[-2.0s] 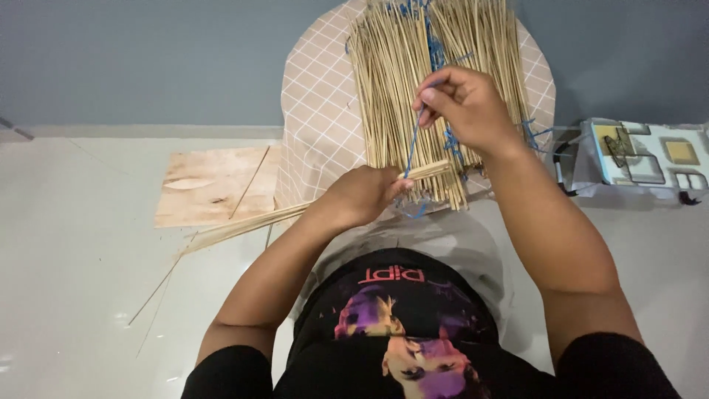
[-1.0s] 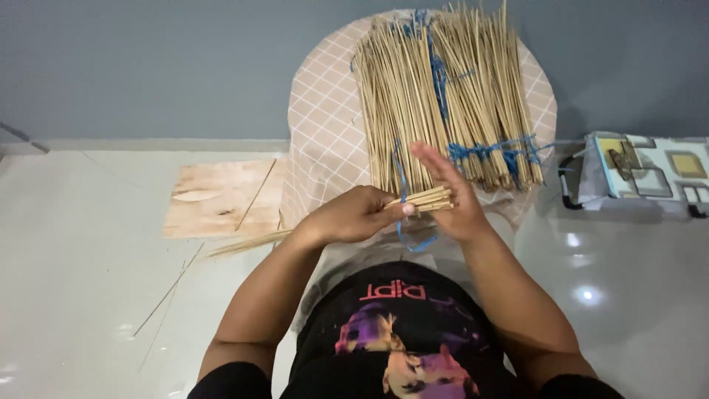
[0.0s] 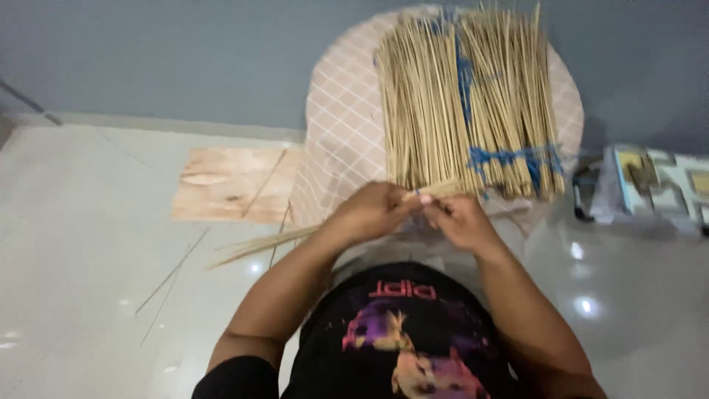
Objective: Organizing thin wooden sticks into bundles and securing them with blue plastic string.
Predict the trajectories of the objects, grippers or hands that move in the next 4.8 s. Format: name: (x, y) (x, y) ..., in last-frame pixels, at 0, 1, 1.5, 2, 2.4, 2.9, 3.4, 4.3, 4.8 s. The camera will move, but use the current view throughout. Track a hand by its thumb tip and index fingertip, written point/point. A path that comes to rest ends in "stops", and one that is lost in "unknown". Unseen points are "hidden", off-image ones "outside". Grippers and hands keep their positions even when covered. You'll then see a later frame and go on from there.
bundle of thin wooden sticks: (343, 223) (330, 220) (322, 215) (333, 223) (333, 228) (344, 222) (344, 216) (317, 207) (325, 205)
blue plastic string: (419, 197) (426, 204) (429, 204) (428, 199) (425, 199) (411, 174) (417, 179) (422, 204) (437, 226)
left hand: (424, 203)/(403, 227) (428, 217)/(399, 226) (420, 217)/(403, 219) (425, 218)/(426, 213) (424, 215)/(424, 206) (417, 183)/(411, 189) (417, 192)/(423, 181) (415, 210)/(411, 217) (420, 223)/(437, 207)
right hand: (421, 206)/(436, 232) (464, 200)/(430, 191) (446, 198)/(429, 198) (439, 194)/(420, 183) (430, 197)/(429, 185) (421, 196)/(415, 195) (433, 198)/(416, 192) (435, 207)/(433, 208) (439, 210)/(436, 209)

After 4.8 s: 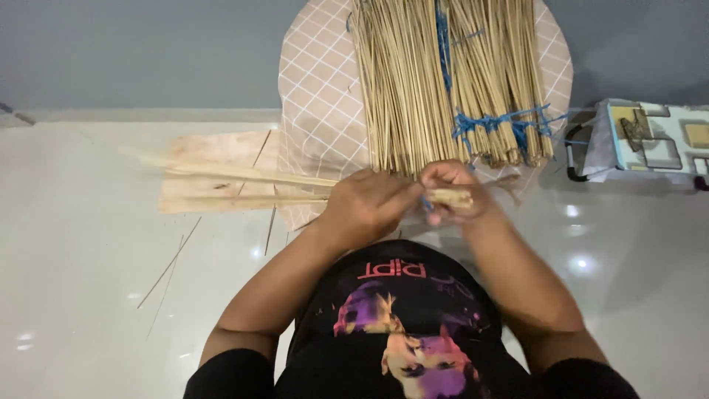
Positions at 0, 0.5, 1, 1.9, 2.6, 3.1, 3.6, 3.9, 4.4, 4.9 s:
bundle of thin wooden sticks: (310, 190) (309, 203) (392, 109) (385, 118) (377, 122) (377, 131) (375, 130) (379, 134) (379, 132) (383, 128)
blue plastic string: (427, 203) (412, 164) (422, 175) (401, 173) (398, 177) (397, 177) (401, 178) (399, 189) (399, 192) (399, 186)
left hand: (406, 201)/(423, 183) (402, 171)/(404, 158) (416, 172)/(421, 163) (407, 182)/(407, 173) (391, 182)/(395, 171) (393, 182)/(397, 175) (396, 188)/(398, 180) (388, 189)/(383, 174) (404, 202)/(397, 189) (398, 191)/(403, 184)
right hand: (428, 185)/(426, 185) (418, 182)/(408, 178) (416, 184)/(420, 191) (402, 187)/(403, 187) (399, 188)/(396, 180) (407, 178)/(407, 169) (397, 185)/(395, 176) (404, 189)/(402, 187) (408, 190)/(402, 186) (408, 183)/(400, 180)

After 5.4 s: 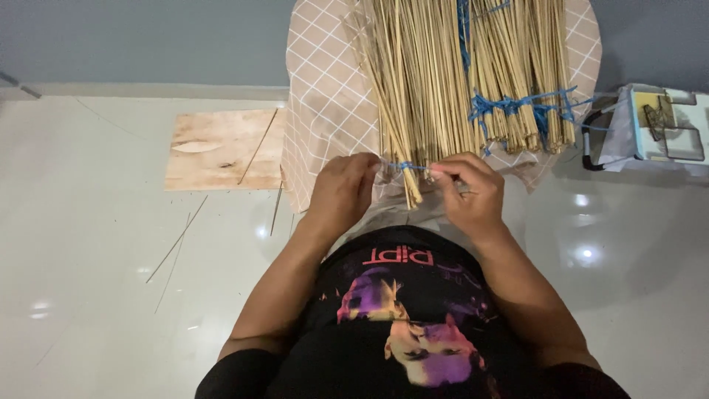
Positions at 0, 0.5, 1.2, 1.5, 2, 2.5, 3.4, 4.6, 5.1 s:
bundle of thin wooden sticks: (387, 111) (385, 110) (306, 64) outside outside (392, 42) (522, 55) hidden hidden
blue plastic string: (407, 166) (407, 171) (388, 192) (374, 158) (406, 159) (437, 159) hidden hidden hidden
left hand: (376, 166)/(378, 160) (377, 148)/(393, 167) (357, 105)/(352, 134) (317, 66)/(336, 103) (346, 88)/(347, 118) (362, 118)/(378, 100) (381, 183)/(377, 200) (390, 178)/(388, 179) (371, 156)/(362, 157)
right hand: (436, 166)/(431, 167) (429, 171)/(425, 171) (388, 207)/(386, 177) (389, 221)/(386, 183) (396, 215)/(385, 190) (443, 170)/(437, 189) (524, 129)/(529, 124) (389, 163)/(384, 159) (433, 172)/(429, 160)

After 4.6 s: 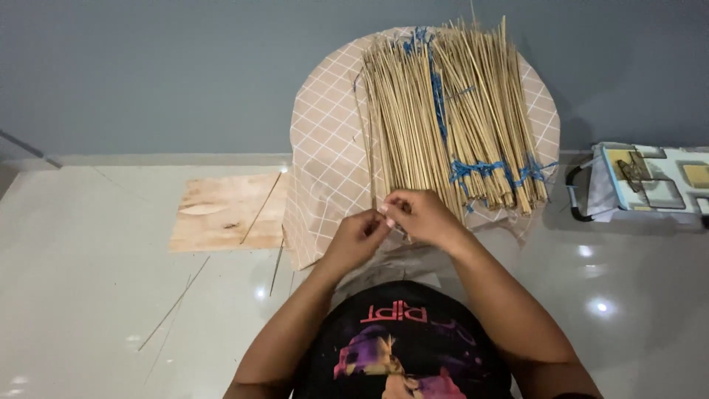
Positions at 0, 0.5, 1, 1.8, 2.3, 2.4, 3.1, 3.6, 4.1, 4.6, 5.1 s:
bunch of loose wooden sticks: hidden hidden (371, 149) (353, 108) (390, 112) (393, 113) (404, 134) (440, 110) (445, 103) (475, 118) (456, 112)
left hand: (388, 228)/(386, 229) (370, 208)/(362, 208) (376, 201)/(364, 195) (349, 179)/(357, 183) (375, 186)/(383, 179) (378, 187)/(386, 179) (382, 188)/(394, 190) (401, 196)/(408, 200) (382, 198)/(388, 191) (385, 199)/(393, 192) (393, 214)/(408, 215)
right hand: (387, 214)/(382, 210) (428, 222)/(423, 211) (463, 225)/(459, 207) (449, 213)/(451, 181) (398, 206)/(397, 188) (398, 206)/(396, 191) (398, 211)/(386, 207) (411, 180)/(395, 180) (444, 163)/(433, 164) (440, 163)/(436, 162) (411, 177)/(406, 182)

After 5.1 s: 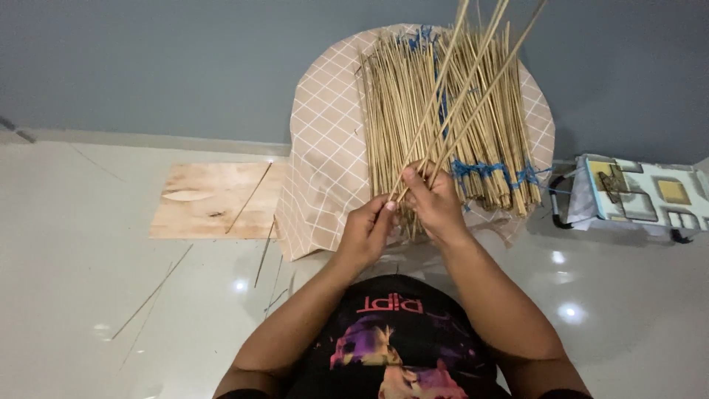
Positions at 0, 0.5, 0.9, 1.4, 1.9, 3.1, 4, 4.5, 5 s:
bunch of loose wooden sticks: (458, 105) (520, 105) (464, 97) (528, 112) (530, 111) (514, 93) (458, 66) (443, 103) (454, 79)
left hand: (389, 204)/(403, 206) (373, 192)/(367, 193) (372, 199)/(361, 193) (374, 190)/(365, 185) (345, 184)/(334, 177) (333, 158)/(347, 173) (382, 142)/(391, 154) (378, 151)/(384, 164) (382, 151)/(392, 161)
right hand: (408, 168)/(403, 173) (475, 124)/(455, 133) (429, 141)/(418, 156) (467, 141)/(448, 158) (461, 146)/(445, 161) (454, 135)/(435, 143) (390, 134)/(390, 138) (415, 133)/(409, 148) (411, 131)/(404, 144)

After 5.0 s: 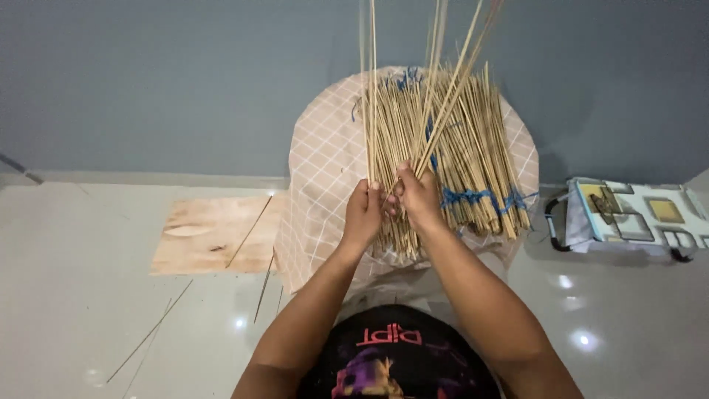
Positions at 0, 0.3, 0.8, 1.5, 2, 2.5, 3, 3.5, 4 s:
bunch of loose wooden sticks: (441, 116) (435, 120) (449, 119) (444, 136) (353, 131) (336, 136) (252, 138) (251, 143) (267, 140)
left hand: (378, 183)/(388, 192) (384, 190)/(393, 193) (378, 192)/(386, 195) (397, 214)/(397, 203) (373, 148)/(375, 164) (357, 139)/(354, 162) (315, 166)/(333, 197) (343, 190)/(339, 212) (325, 184)/(314, 207)
right hand: (404, 164)/(398, 176) (401, 165)/(394, 176) (416, 154)/(406, 177) (408, 171)/(398, 182) (345, 191)/(348, 171) (458, 187)/(463, 172) (362, 230)/(360, 222) (364, 237)/(366, 255) (370, 212)/(380, 220)

